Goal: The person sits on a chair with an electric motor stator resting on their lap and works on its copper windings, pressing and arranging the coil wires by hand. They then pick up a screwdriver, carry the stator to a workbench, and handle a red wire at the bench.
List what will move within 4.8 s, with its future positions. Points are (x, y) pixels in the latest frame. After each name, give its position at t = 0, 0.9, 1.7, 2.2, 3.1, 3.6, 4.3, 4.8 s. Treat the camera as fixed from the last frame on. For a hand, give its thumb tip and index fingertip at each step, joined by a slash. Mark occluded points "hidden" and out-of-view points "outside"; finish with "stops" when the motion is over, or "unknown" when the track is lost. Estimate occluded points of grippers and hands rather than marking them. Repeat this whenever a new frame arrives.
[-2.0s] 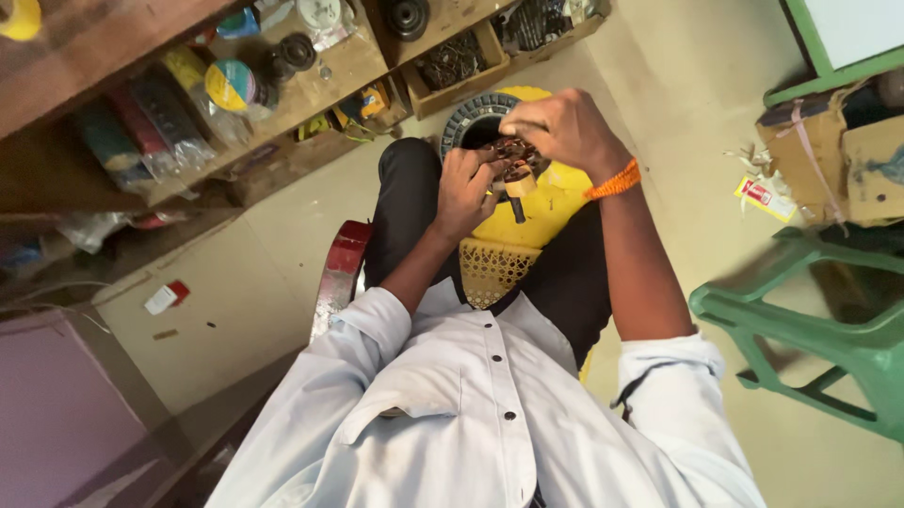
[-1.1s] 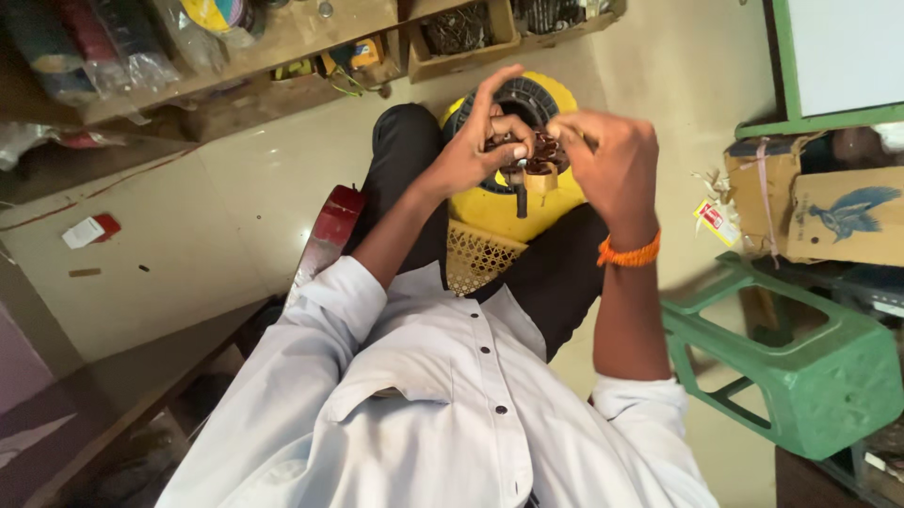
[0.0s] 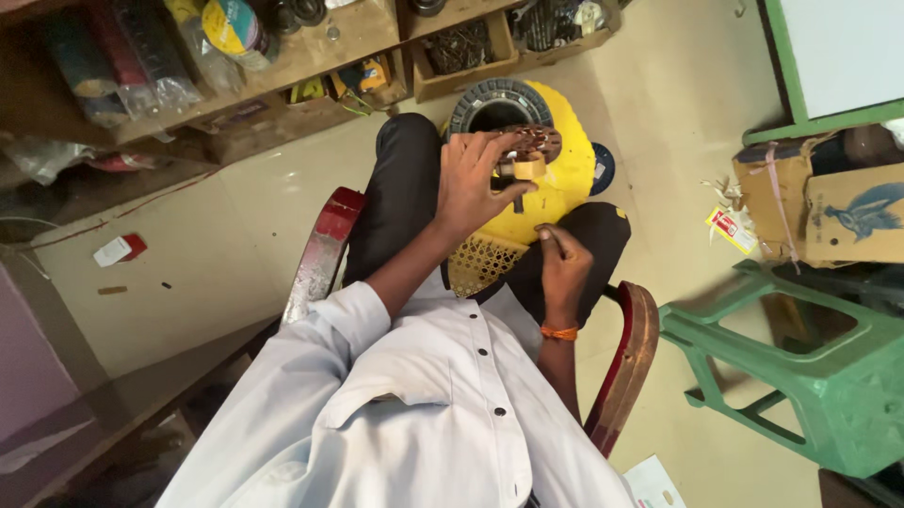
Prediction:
left hand: (527, 188)/(516, 136) (501, 175)/(513, 153) (512, 159)/(509, 91) (517, 152)/(530, 136) (509, 169)/(515, 145) (514, 180)/(501, 140) (511, 157)/(511, 79) (516, 147)/(549, 123)
right hand: (545, 232)/(543, 227) (534, 98)/(530, 94) (536, 183)/(537, 173) (536, 212)/(531, 207) (560, 148)/(565, 142) (519, 90)/(523, 86) (549, 195)/(555, 196) (523, 219)/(525, 218)

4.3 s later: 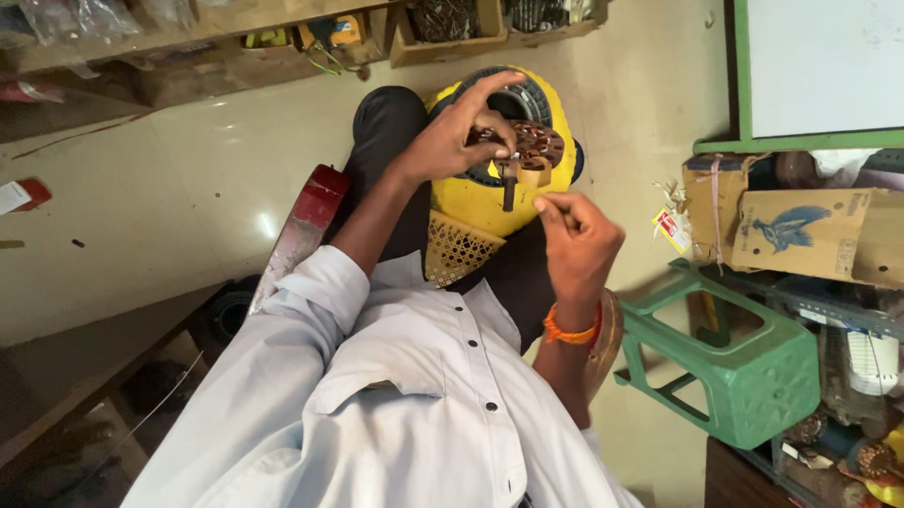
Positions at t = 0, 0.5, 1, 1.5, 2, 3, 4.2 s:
left hand: (504, 154)/(517, 75) (510, 145)/(547, 125) (515, 184)/(513, 138) (495, 166)/(508, 144) (500, 161)/(499, 118) (512, 140)/(520, 117) (516, 179)/(514, 150)
right hand: (542, 201)/(547, 202) (503, 215)/(504, 214) (529, 213)/(530, 212) (551, 145)/(557, 139) (515, 90)/(528, 85) (521, 207)/(519, 202) (516, 213)/(511, 210)

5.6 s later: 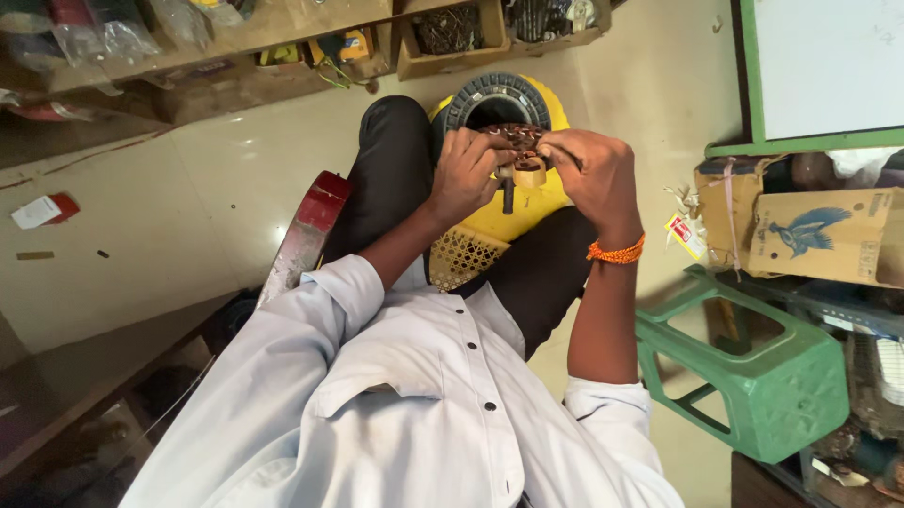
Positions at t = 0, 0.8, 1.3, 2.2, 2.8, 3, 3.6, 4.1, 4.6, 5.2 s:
left hand: (499, 172)/(511, 151) (502, 148)/(484, 96) (515, 160)/(526, 83) (511, 168)/(516, 142) (508, 167)/(507, 148) (510, 178)/(508, 147) (509, 153)/(513, 91) (510, 147)/(520, 117) (508, 174)/(517, 139) (502, 169)/(513, 148)
right hand: (546, 145)/(547, 135) (507, 90)/(507, 85) (538, 195)/(544, 191) (542, 207)/(541, 201) (545, 112)/(548, 107) (528, 92)/(528, 88) (540, 169)/(543, 161) (527, 202)/(529, 204) (528, 195)/(532, 189) (542, 115)/(547, 111)

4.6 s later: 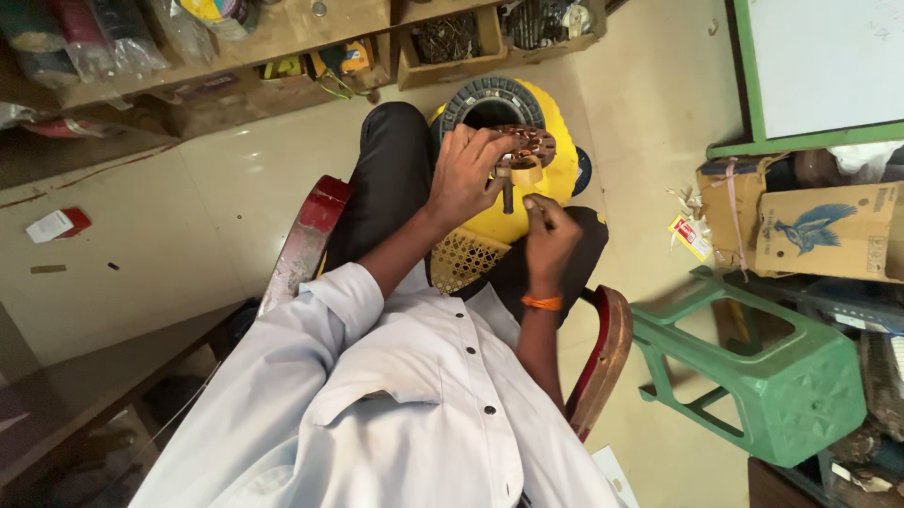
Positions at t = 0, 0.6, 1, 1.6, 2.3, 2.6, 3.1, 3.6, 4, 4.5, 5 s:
left hand: (506, 179)/(513, 144) (500, 174)/(510, 152) (503, 151)/(490, 111) (500, 151)/(509, 95) (501, 149)/(515, 116) (502, 145)/(521, 111) (506, 201)/(507, 137) (496, 173)/(506, 152) (501, 174)/(510, 153) (518, 143)/(483, 64) (506, 157)/(512, 81)
right hand: (528, 200)/(531, 194) (538, 119)/(543, 116) (524, 94)/(529, 87) (557, 194)/(557, 186) (512, 226)/(508, 221) (511, 242)/(505, 237) (521, 241)/(517, 235) (587, 198)/(584, 196) (550, 81)/(551, 78) (530, 80)/(534, 77) (556, 168)/(562, 169)

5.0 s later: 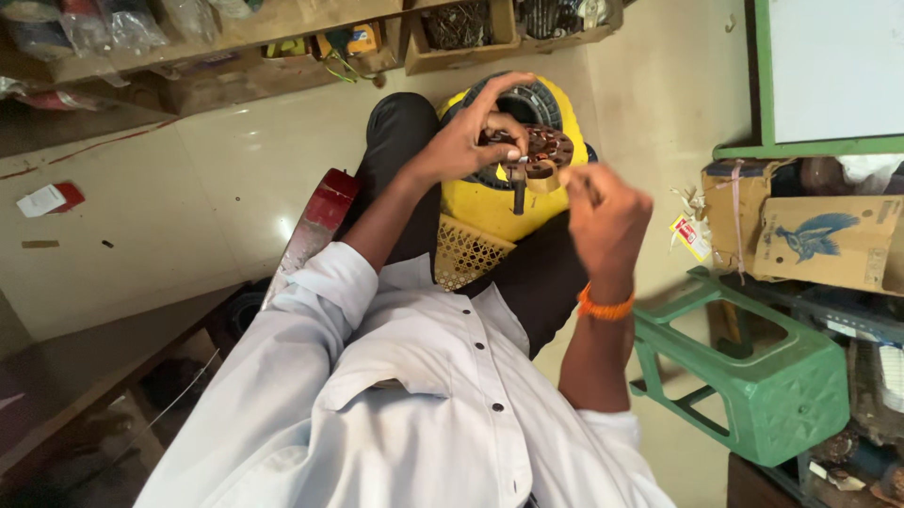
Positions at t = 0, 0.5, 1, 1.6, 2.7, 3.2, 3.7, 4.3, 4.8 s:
left hand: (517, 157)/(528, 79) (518, 157)/(549, 97) (515, 193)/(516, 125) (509, 174)/(519, 150) (519, 164)/(520, 79) (518, 157)/(544, 78) (504, 160)/(525, 117) (529, 180)/(535, 137) (519, 171)/(528, 159)
right hand: (569, 172)/(575, 174) (541, 222)/(537, 221) (537, 218)/(536, 216) (580, 174)/(583, 172) (529, 143)/(540, 146) (540, 218)/(553, 210) (543, 209)/(543, 208) (569, 208)/(570, 200) (548, 151)/(553, 144)

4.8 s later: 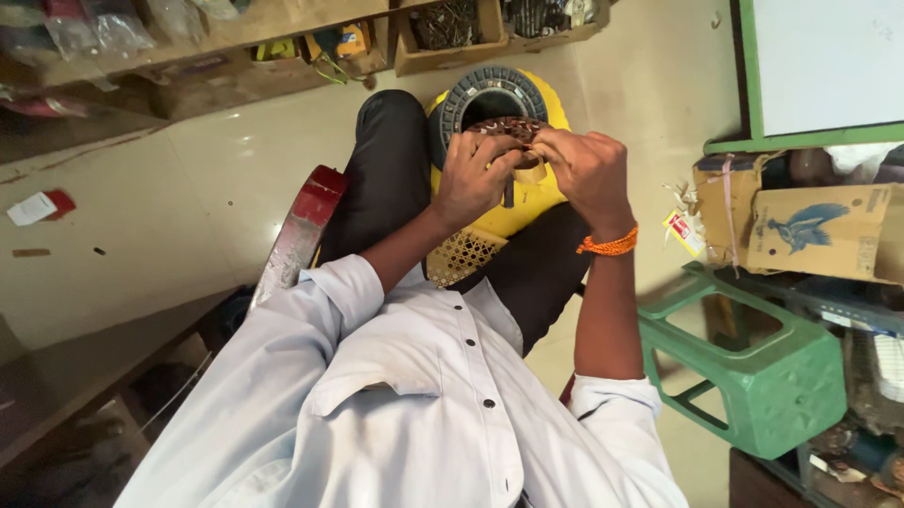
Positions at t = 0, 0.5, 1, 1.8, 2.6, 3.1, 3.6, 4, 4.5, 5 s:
left hand: (507, 166)/(516, 153) (507, 170)/(516, 155) (506, 192)/(517, 137) (482, 171)/(515, 153) (467, 170)/(499, 147) (459, 165)/(491, 141) (471, 173)/(459, 92) (464, 164)/(468, 135) (454, 127)/(462, 111) (495, 135)/(509, 106)
right hand: (536, 144)/(540, 136) (520, 115)/(530, 112) (511, 96)/(516, 89) (504, 99)/(503, 86) (495, 190)/(521, 168) (499, 174)/(508, 172) (503, 172)/(505, 174) (502, 185)/(502, 186) (590, 149)/(586, 143) (545, 129)/(546, 117)

